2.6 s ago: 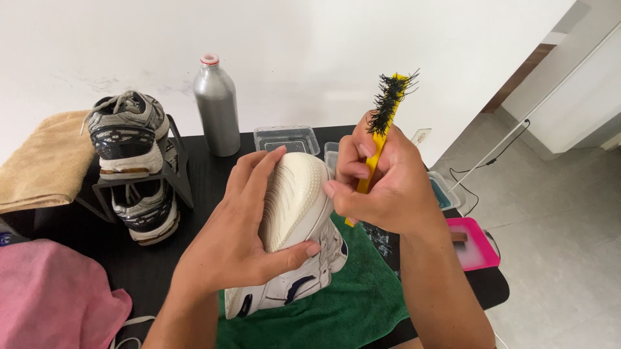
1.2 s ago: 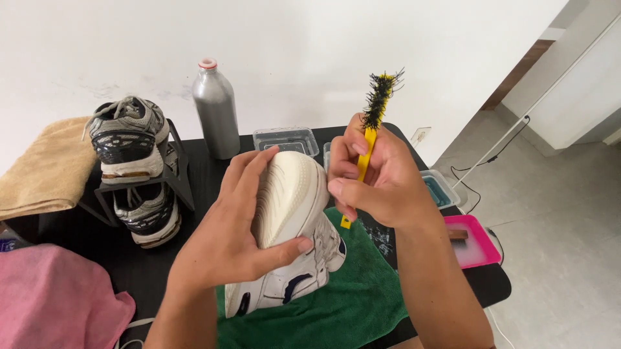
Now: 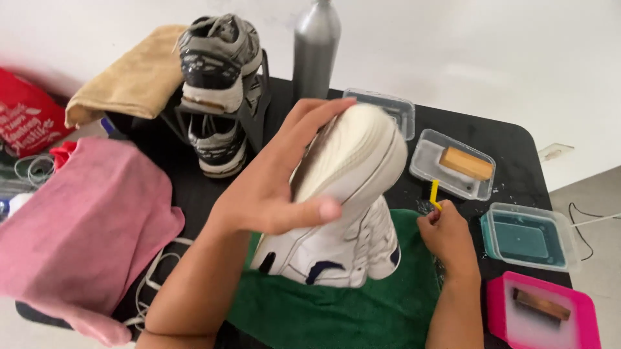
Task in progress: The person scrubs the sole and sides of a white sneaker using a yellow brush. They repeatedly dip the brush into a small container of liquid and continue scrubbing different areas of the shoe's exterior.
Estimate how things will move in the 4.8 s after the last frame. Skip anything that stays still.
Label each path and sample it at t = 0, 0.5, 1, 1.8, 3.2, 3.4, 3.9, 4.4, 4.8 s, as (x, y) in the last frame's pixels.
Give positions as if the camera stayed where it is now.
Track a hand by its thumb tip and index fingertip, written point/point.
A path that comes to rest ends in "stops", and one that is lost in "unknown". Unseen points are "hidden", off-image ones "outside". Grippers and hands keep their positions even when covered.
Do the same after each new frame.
white sneaker with navy accents: (335, 202) (323, 223) (318, 227) (360, 251) (371, 255) (373, 255) (381, 249) (380, 263) (389, 279)
yellow brush with black bristles: (436, 199) (463, 200) (484, 215) (498, 203) (543, 194) (551, 201) (529, 223) (539, 228) (566, 253)
left hand: (337, 208)/(352, 101) (334, 186)/(339, 104) (351, 200)/(331, 106) (342, 245)/(383, 142) (347, 265)/(384, 148) (348, 263)/(386, 150) (352, 267)/(388, 147) (361, 291)/(402, 163) (360, 320)/(408, 175)
right hand: (424, 220)/(433, 224) (441, 217)/(448, 212) (458, 205)/(477, 209) (459, 238)/(489, 211) (501, 191)/(545, 195) (510, 226)/(559, 204) (542, 299)/(521, 226) (490, 244)/(530, 238) (515, 267)/(553, 263)

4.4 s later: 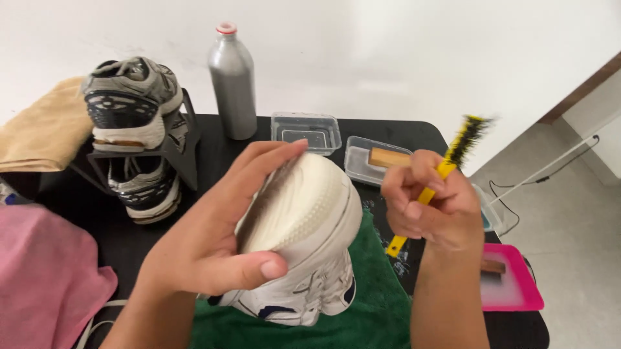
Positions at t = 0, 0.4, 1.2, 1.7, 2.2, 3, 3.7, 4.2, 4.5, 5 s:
white sneaker with navy accents: (299, 238) (307, 248) (318, 246) (329, 257) (332, 264) (316, 276) (297, 259) (296, 259) (297, 262) (306, 245)
yellow brush with black bristles: (435, 182) (456, 195) (440, 191) (433, 197) (436, 208) (430, 202) (449, 202) (452, 197) (452, 198) (456, 188)
left hand: (280, 264)/(304, 146) (279, 288)/(311, 155) (298, 243)/(314, 166) (365, 241)/(355, 231) (370, 247)/(358, 244) (276, 213)/(308, 202) (214, 256)/(206, 255) (216, 269)/(210, 255) (213, 271)/(207, 263) (174, 224)/(205, 194)
right hand: (404, 207)/(432, 194) (425, 219)/(451, 207) (390, 220)/(418, 207) (373, 213)/(416, 206) (367, 223)/(420, 217) (366, 227)/(416, 210) (375, 234)/(435, 210) (376, 238)/(435, 208) (376, 245)/(433, 211) (385, 217)/(441, 199)

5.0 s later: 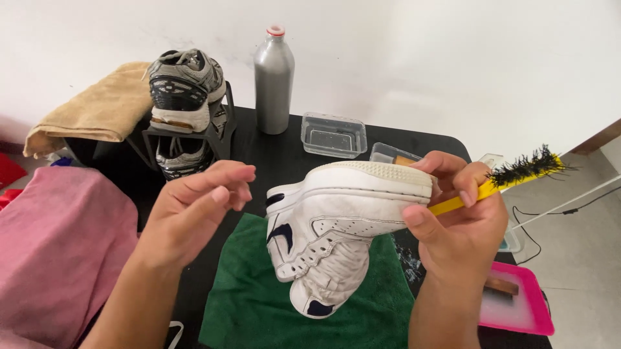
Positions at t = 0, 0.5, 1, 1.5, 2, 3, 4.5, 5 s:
white sneaker with navy accents: (335, 228) (332, 232) (333, 227) (328, 244) (322, 252) (321, 246) (285, 213) (273, 222)
yellow brush with black bristles: (480, 191) (479, 193) (477, 189) (481, 210) (469, 212) (464, 187) (371, 191) (361, 215)
left hand: (224, 194)/(250, 172) (249, 221)/(259, 212) (211, 346)/(211, 343) (213, 320)/(215, 323) (223, 311)/(226, 318) (210, 311)/(229, 304) (288, 204)/(288, 143) (246, 210)/(279, 150)
right hand: (411, 210)/(465, 201) (407, 218)/(461, 203) (402, 210)/(460, 201) (397, 212)/(463, 217) (382, 220)/(457, 217) (374, 222)/(443, 208) (370, 183)/(374, 203) (360, 214)/(360, 226)

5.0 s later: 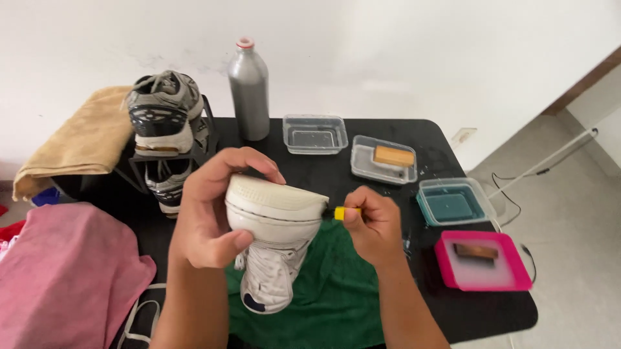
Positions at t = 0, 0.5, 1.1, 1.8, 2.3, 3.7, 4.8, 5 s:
white sneaker with navy accents: (274, 238) (301, 254) (309, 261) (315, 258) (304, 243) (303, 231) (305, 222) (300, 225)
yellow brush with black bristles: (349, 212) (370, 203) (374, 239) (439, 210) (380, 200) (371, 224) (324, 308) (341, 327)
left hand: (249, 232)/(269, 172) (317, 267)/(309, 200) (347, 264)/(316, 185) (357, 274)/(304, 173) (289, 222)/(314, 171) (320, 214)/(315, 144) (312, 203)/(297, 136) (313, 224)/(289, 135)
right hand: (349, 212)/(350, 221) (370, 205)/(371, 214) (346, 251)/(358, 226) (402, 214)/(402, 210) (346, 215)/(369, 224) (356, 226)/(362, 225) (301, 321)/(299, 330) (332, 342)/(312, 328)

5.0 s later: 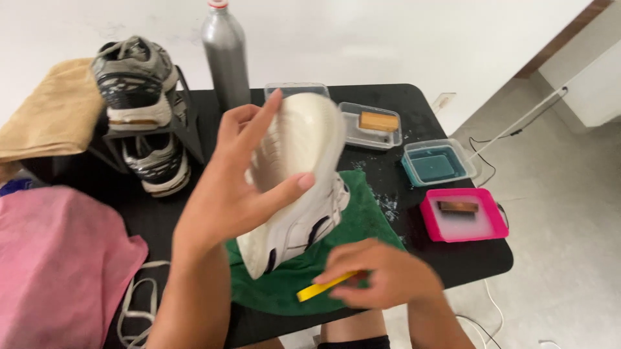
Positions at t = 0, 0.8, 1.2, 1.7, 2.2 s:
white sneaker with navy accents: (296, 184) (302, 168) (296, 174) (287, 182) (277, 183)
yellow brush with black bristles: (340, 279) (396, 140) (398, 143) (407, 128) (398, 110)
left hand: (309, 181)/(278, 94) (304, 154)/(267, 96) (256, 141)/(251, 96) (282, 153)/(237, 105) (267, 141)/(248, 96)
right hand: (332, 294)/(313, 283) (399, 144)/(395, 138) (401, 148)/(398, 143) (412, 132)/(409, 129) (406, 116)/(400, 108)

